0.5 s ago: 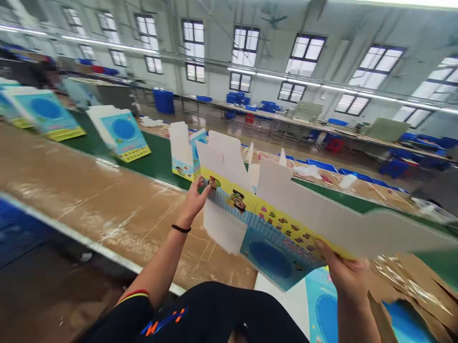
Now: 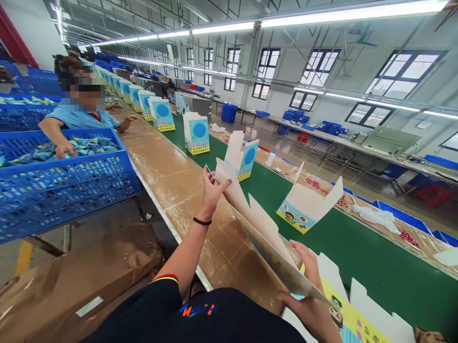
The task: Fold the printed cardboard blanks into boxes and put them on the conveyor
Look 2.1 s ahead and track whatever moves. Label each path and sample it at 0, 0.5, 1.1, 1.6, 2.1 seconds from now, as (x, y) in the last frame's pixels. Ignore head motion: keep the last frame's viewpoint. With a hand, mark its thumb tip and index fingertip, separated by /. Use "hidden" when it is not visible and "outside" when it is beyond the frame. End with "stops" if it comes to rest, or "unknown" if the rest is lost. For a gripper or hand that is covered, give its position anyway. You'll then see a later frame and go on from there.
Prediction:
blue and yellow printed cardboard box: (265, 238) (272, 247) (283, 260) (277, 262) (281, 253)
left hand: (229, 179)/(207, 163) (234, 206)/(252, 200) (242, 188)/(261, 197) (257, 229)/(259, 212) (267, 220)/(263, 199)
right hand: (278, 286)/(290, 247) (322, 267)/(355, 246) (285, 263)/(282, 247) (282, 270)/(275, 271) (329, 233)/(315, 216)

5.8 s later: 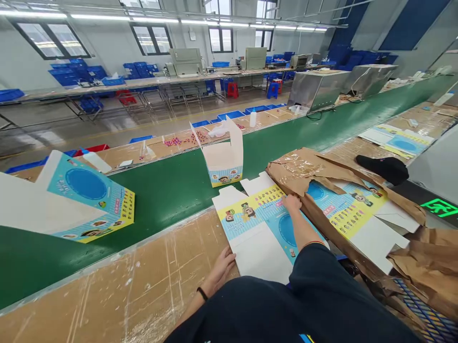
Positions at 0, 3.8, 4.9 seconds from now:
blue and yellow printed cardboard box: (261, 229) (183, 261) (186, 289)
left hand: (238, 257)/(238, 247) (127, 249)/(129, 230) (155, 266)/(150, 268)
right hand: (285, 197)/(288, 197) (197, 262)/(208, 254) (188, 236)/(187, 233)

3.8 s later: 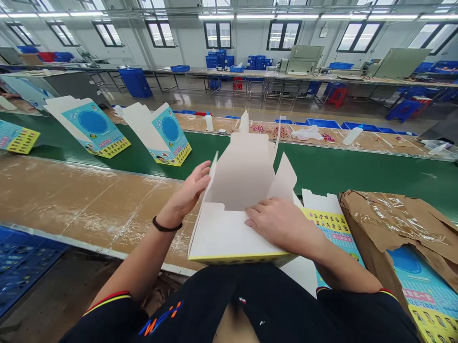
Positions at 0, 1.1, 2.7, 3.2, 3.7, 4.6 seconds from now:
blue and yellow printed cardboard box: (247, 210) (238, 229) (232, 225) (230, 223) (220, 225) (303, 162)
left hand: (220, 179)/(219, 170) (222, 201)/(217, 201) (209, 197)/(211, 187) (211, 193)/(213, 188) (197, 196)/(199, 190) (228, 245)/(228, 243)
right hand: (248, 220)/(254, 222) (250, 198)/(247, 197) unknown

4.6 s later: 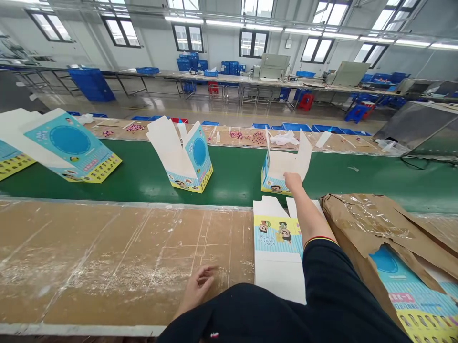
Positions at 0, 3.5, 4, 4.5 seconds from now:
blue and yellow printed cardboard box: (284, 169) hidden (197, 159) (197, 159)
blue and yellow printed cardboard box: (283, 248) (212, 237) (224, 237) (217, 248)
left hand: (213, 274)/(213, 270) (136, 226)/(176, 192) (195, 239)/(184, 214) (181, 241)/(172, 217)

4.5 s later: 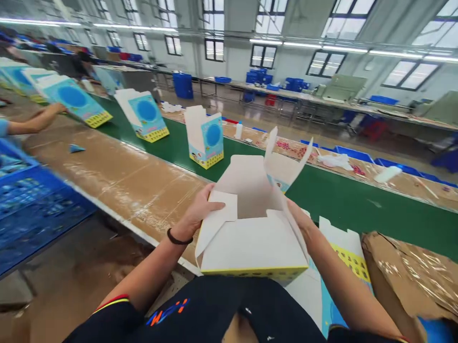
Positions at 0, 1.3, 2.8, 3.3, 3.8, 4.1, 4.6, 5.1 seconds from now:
blue and yellow printed cardboard box: (250, 224) (248, 244) (311, 184) (339, 178) (363, 173) stops
blue and yellow printed cardboard box: (336, 276) (336, 276) (336, 276) (336, 276) (336, 276) (346, 251) (353, 260) hidden
left hand: (228, 206)/(223, 188) (240, 219)/(240, 200) (211, 205)/(208, 200) unknown

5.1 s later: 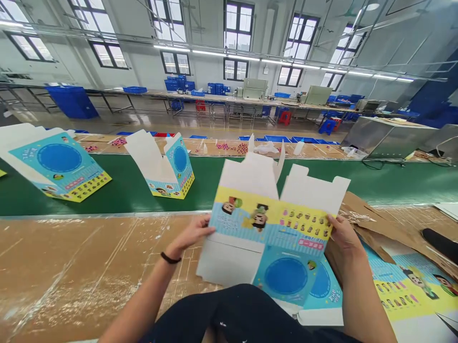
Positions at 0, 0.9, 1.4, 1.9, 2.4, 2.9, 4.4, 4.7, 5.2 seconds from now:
blue and yellow printed cardboard box: (270, 229) (190, 235) (196, 251) (197, 252) (198, 250) (197, 241) (192, 264) (175, 253) (274, 166)
left hand: (220, 231)/(221, 227) (101, 233)/(119, 208) unknown
right hand: (319, 213)/(315, 214) (236, 264)/(235, 208) (217, 221)/(203, 218) (210, 234)/(219, 238) (207, 236)/(203, 240) (221, 191)/(221, 178) (232, 190)/(223, 190) (237, 216)/(233, 215) (280, 176)/(278, 172)

